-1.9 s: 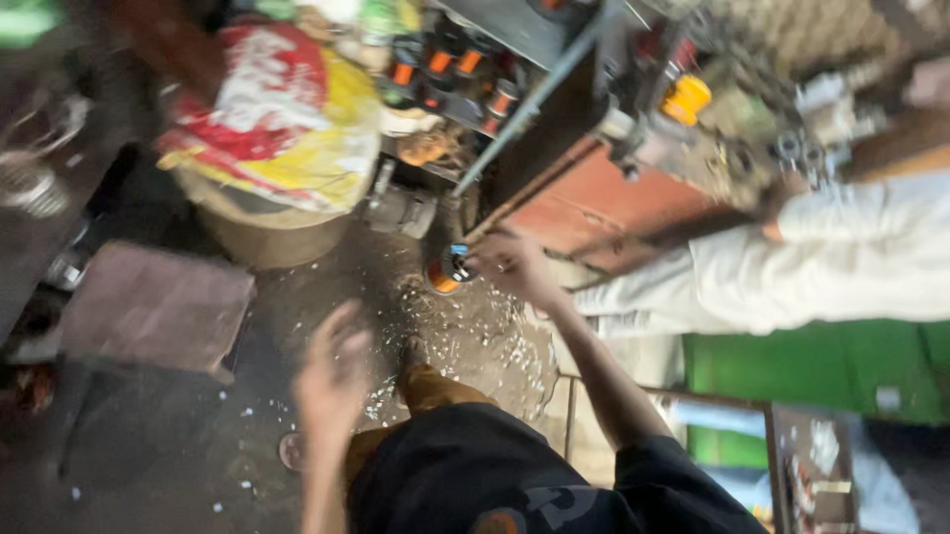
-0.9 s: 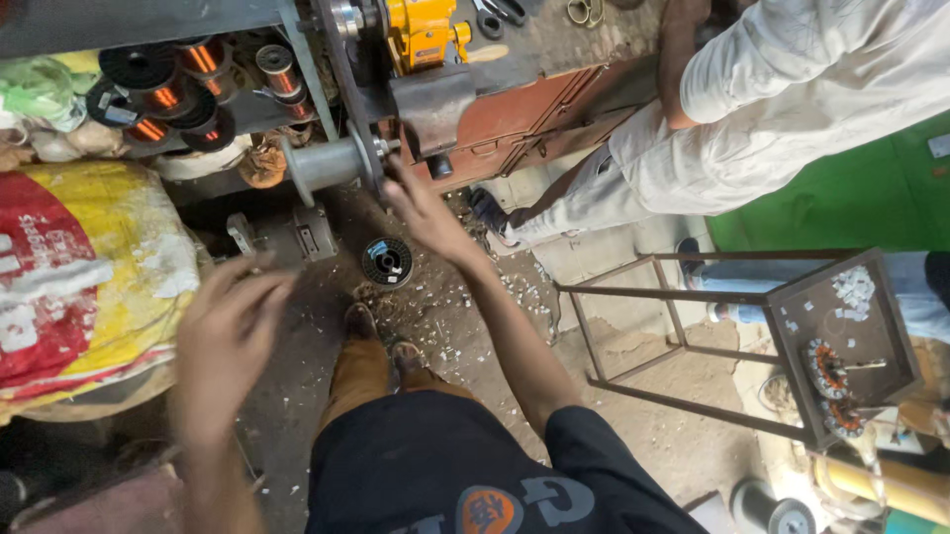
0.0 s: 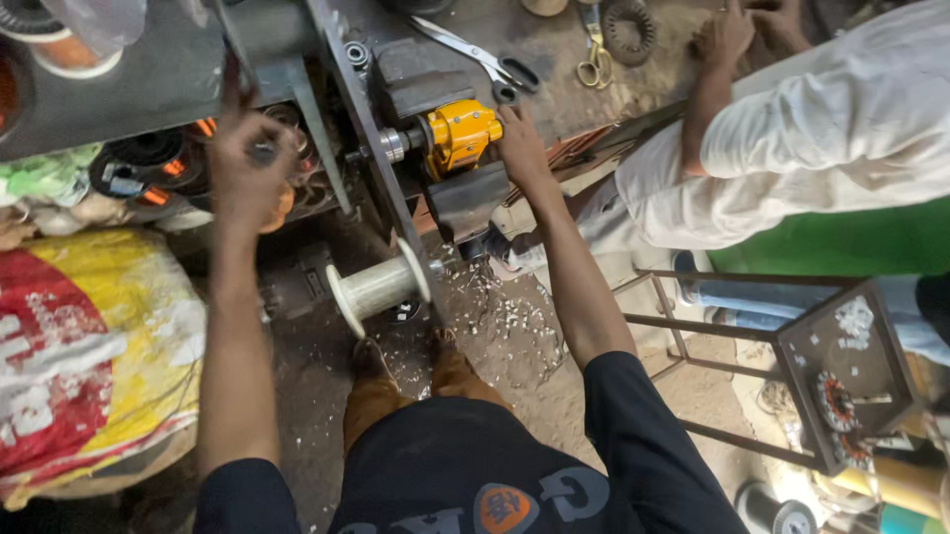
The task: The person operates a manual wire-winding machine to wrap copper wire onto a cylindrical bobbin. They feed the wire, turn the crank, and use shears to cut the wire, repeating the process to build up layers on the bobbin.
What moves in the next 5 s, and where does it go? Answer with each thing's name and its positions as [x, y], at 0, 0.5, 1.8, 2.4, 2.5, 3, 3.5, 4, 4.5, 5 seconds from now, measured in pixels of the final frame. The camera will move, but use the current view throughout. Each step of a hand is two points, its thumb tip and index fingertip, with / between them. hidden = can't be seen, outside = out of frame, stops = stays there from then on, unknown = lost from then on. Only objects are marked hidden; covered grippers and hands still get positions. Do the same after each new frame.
winding arm with two bobbins: [378, 171] [362, 140] [369, 134] [367, 147] [365, 140] [372, 140] [372, 140] [361, 151] [361, 134] [372, 132]
yellow crank handle: [497, 129] [494, 134] [498, 147] [500, 148] [500, 146] [506, 151] [506, 151] [502, 149] [498, 153] [507, 156]
left hand: [295, 133]/[288, 137] [303, 351]/[277, 315] [381, 298]/[370, 299] [390, 301]/[380, 296] [395, 289]/[386, 285] [420, 307]/[412, 288] [48, 352]/[44, 346] [300, 313]/[331, 286] [350, 223]/[346, 208] [442, 336]/[443, 318]
right hand: [488, 130]/[483, 106] [488, 141]/[481, 104] [507, 160]/[499, 154] [510, 164]/[501, 155] [510, 160]/[501, 150] [423, 332]/[411, 300] [494, 274]/[494, 273] [502, 164]/[501, 145] [506, 170]/[499, 147] [495, 309]/[483, 304]

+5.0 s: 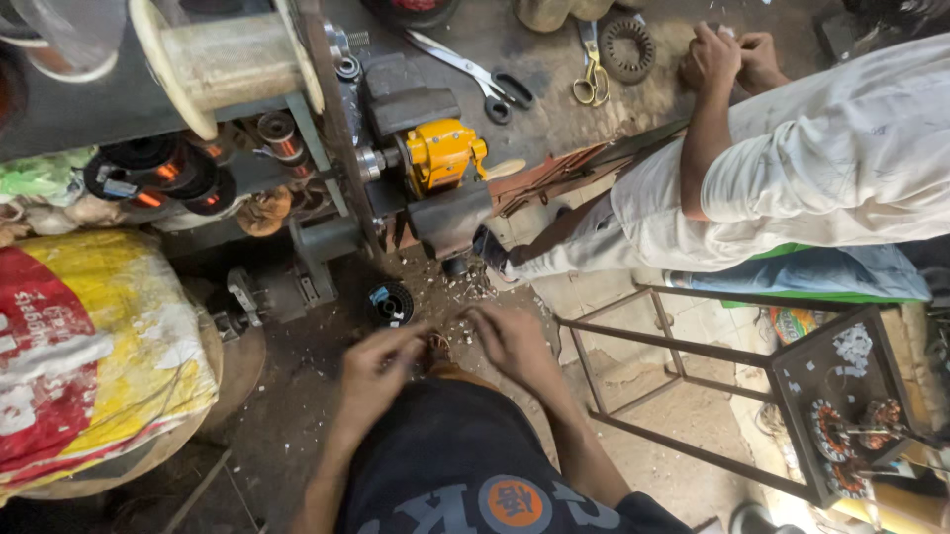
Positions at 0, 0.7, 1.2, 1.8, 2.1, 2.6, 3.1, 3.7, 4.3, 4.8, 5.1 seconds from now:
thin copper wire: hidden hidden [483, 273] [456, 261] [455, 234] [413, 337] [438, 335] [394, 219] [307, 142] [299, 145] [309, 190]
left hand: [417, 346]/[421, 327] [493, 291]/[509, 291] [462, 279]/[460, 267] [428, 278]/[413, 268] [394, 260]/[378, 249] [411, 358]/[400, 342] [417, 350]/[406, 338] [220, 200]/[184, 203] [30, 49]/outside [38, 69]/outside [167, 177]/[106, 154]
right hand: [472, 321]/[461, 315] [518, 363]/[513, 359] [498, 296]/[496, 271] [502, 260]/[505, 253] [565, 226]/[567, 216] [442, 355]/[425, 327] [469, 337]/[466, 323] [539, 261]/[538, 250] [486, 248]/[485, 234] [469, 248]/[470, 238] [451, 199]/[460, 168]

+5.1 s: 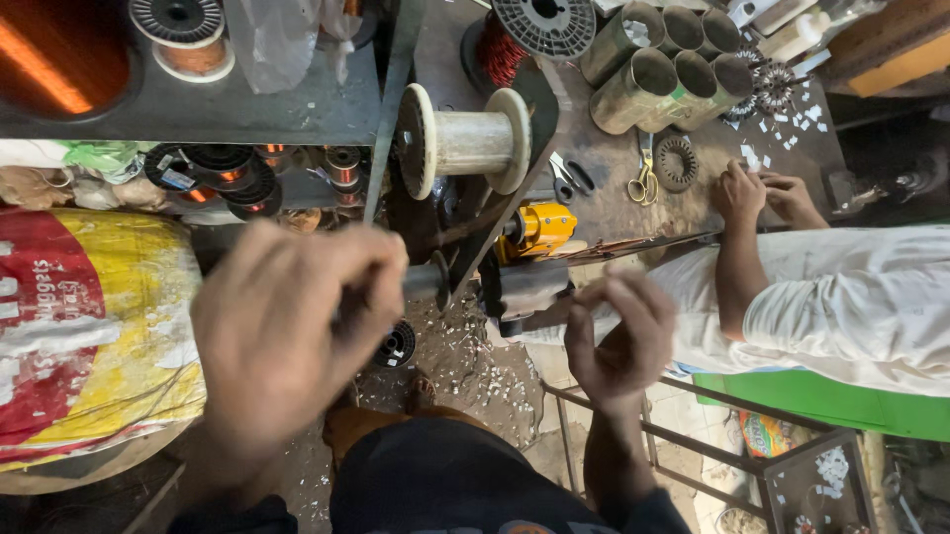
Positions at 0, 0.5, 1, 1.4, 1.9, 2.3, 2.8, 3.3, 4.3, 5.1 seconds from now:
winding arm with two bobbins: [487, 200] [487, 200] [487, 200] [487, 200] [490, 194] [495, 183] [501, 177] [511, 186] [500, 172] [475, 176]
thin copper wire: [487, 282] [418, 302] [480, 179] [535, 109] [536, 82] [536, 85] [529, 80] [523, 76] hidden hidden
left hand: [404, 262]/[382, 242] [350, 335]/[318, 295] [476, 196]/[458, 178] [479, 84]/[459, 79] [506, 84]/[492, 68] [521, 84]/[510, 74] [513, 86]/[507, 79] [522, 82]/[524, 72] [505, 117]/[521, 75] [438, 363]/[438, 346]
right hand: [572, 299]/[606, 283] [509, 281]/[503, 261] [504, 192]/[494, 183] [602, 144]/[610, 128] [570, 122]/[573, 90] [541, 104]/[544, 82] [638, 117]/[637, 75] [517, 99]/[524, 88] [544, 104]/[540, 103] [520, 109]/[519, 112]

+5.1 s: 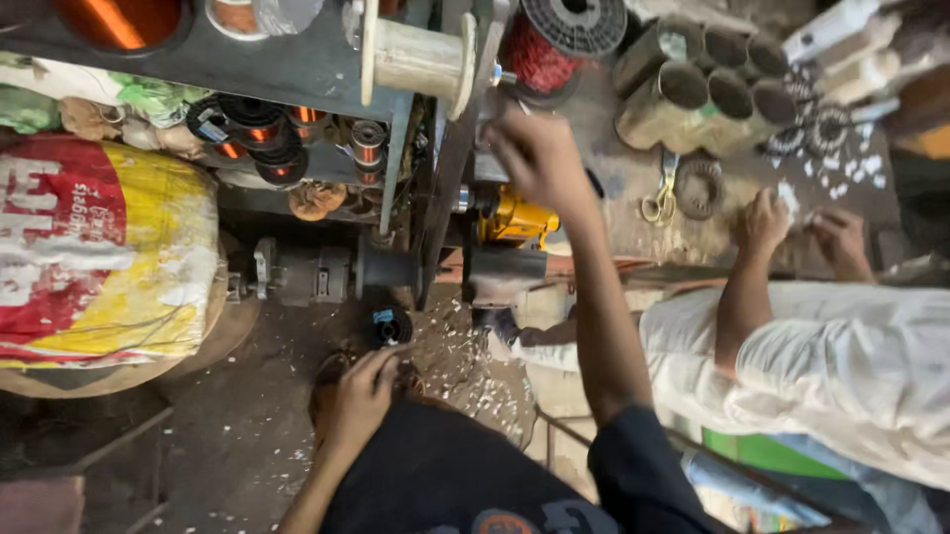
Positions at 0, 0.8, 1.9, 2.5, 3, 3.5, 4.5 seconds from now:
winding arm with two bobbins: [442, 171] [439, 177] [429, 171] [441, 182] [433, 177] [435, 196] [433, 187]
yellow crank handle: [546, 242] [547, 227] [567, 243] [584, 201] [569, 176] [559, 214] [569, 246]
left hand: [394, 361]/[399, 344] [402, 373]/[407, 379] [403, 370]/[408, 371] [400, 369]/[406, 372] [401, 366]/[408, 370] [403, 361]/[411, 367] [403, 376]/[408, 377]
right hand: [498, 108]/[496, 111] [548, 248]/[548, 242] [587, 258]/[589, 259] [617, 189]/[614, 181] [575, 158]/[581, 151] [546, 203]/[558, 201] [597, 240]/[597, 264]

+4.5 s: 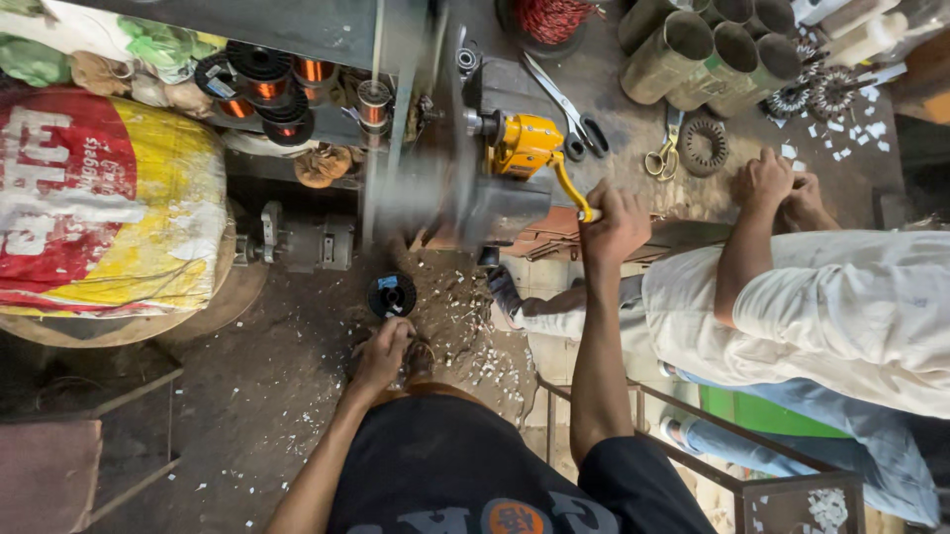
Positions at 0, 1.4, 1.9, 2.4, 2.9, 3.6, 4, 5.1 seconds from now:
winding arm with two bobbins: [438, 126] [441, 139] [446, 144] [446, 136] [440, 129] stops
yellow crank handle: [573, 190] [564, 147] [555, 182] [578, 188] [589, 133] [552, 172] [576, 190] [558, 201]
thin copper wire: hidden [462, 146] [437, 144] [436, 127] [436, 117] [437, 103] [442, 105] [436, 116]
left hand: [407, 325]/[412, 327] [407, 323]/[414, 327] [403, 344]/[409, 347] [403, 341]/[409, 344] [405, 323]/[411, 326] [404, 356]/[407, 361] [407, 346]/[412, 348] [403, 354]/[409, 358]
right hand: [601, 183]/[600, 207] [564, 127]/[563, 118] [558, 204]/[555, 199] [608, 174]/[609, 203] [614, 99]/[616, 102] [554, 187]/[551, 183] [598, 187]/[600, 202] [569, 218]/[568, 215]

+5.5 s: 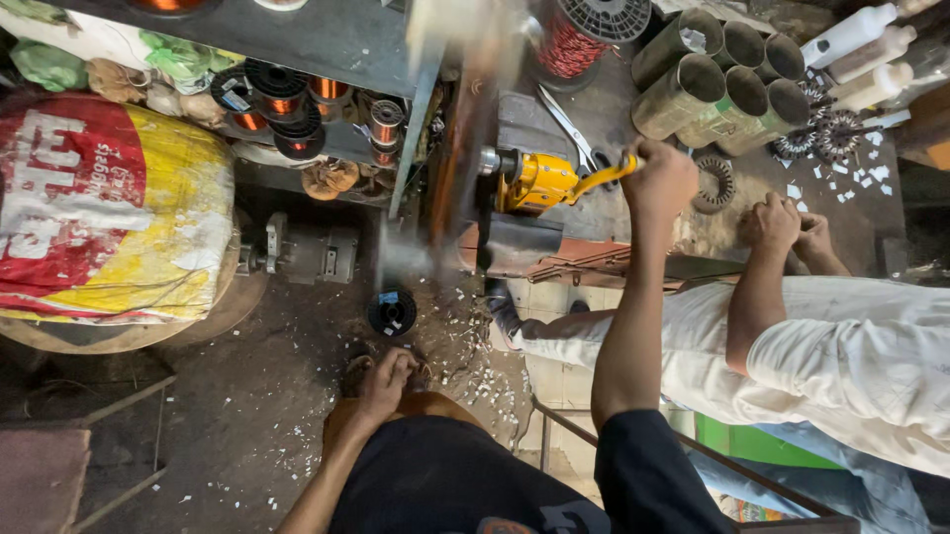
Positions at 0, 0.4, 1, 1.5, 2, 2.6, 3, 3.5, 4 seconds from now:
yellow crank handle: [603, 177] [572, 191] [598, 204] [572, 191] [591, 218] [570, 193] [584, 228] [582, 162] [578, 234]
thin copper wire: [450, 156] [453, 146] [450, 156] [459, 149] [463, 140] [453, 160] [448, 160] [453, 156] [457, 151]
left hand: [411, 351]/[416, 357] [411, 371]/[416, 374] [409, 360]/[415, 363] [403, 378]/[408, 380] [408, 369]/[415, 373] [404, 375]/[409, 382] [407, 372]/[411, 375] stops
right hand: [628, 150]/[634, 149] [571, 169]/[577, 171] [632, 195]/[626, 203] [568, 173]/[577, 173] [617, 220]/[617, 227] [563, 185]/[572, 183] [603, 237]/[606, 239] [586, 145]/[588, 137] [595, 238]/[592, 247]

